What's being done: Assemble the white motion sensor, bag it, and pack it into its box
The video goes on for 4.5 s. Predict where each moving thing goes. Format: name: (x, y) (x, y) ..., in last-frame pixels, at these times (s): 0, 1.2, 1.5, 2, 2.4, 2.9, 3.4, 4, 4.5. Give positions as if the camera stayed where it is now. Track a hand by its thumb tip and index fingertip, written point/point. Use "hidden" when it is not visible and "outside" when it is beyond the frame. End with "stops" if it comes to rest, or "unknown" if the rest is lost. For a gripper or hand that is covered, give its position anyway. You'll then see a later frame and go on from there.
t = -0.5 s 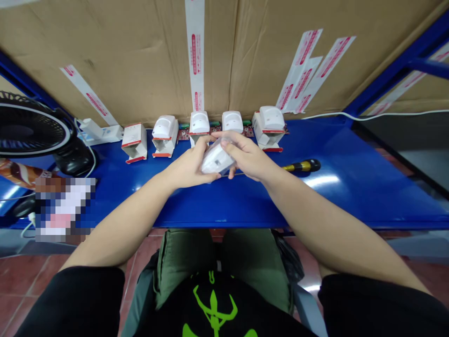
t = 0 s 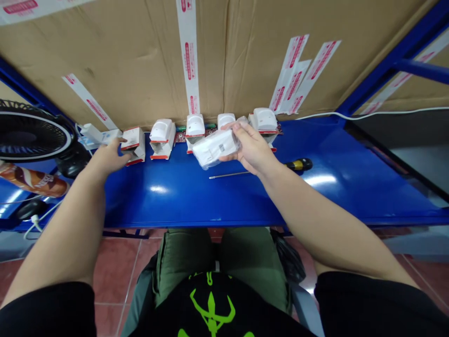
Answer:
white motion sensor in clear plastic bag: (215, 147) (217, 134) (216, 138) (208, 149) (214, 147) (221, 145) hidden hidden hidden
red and white cardboard detector box: (133, 145) (191, 143) (188, 125) (206, 130) (225, 142) (225, 143) (220, 143) (222, 137) (216, 141)
left hand: (141, 148)/(122, 144) (184, 139)/(181, 135) (190, 140)/(183, 136) (196, 142)/(196, 141) (207, 151)/(212, 151) (198, 148)/(192, 141) (210, 159)/(200, 152) (209, 161)/(211, 154) (212, 162)/(206, 133)
right hand: (225, 121)/(219, 130) (237, 135)/(232, 129) (215, 153)/(222, 139) (217, 152)/(209, 154) (214, 149)/(223, 143) (220, 147)/(216, 133) (232, 139)/(211, 141) (226, 151)/(213, 140) (216, 160)/(210, 148)

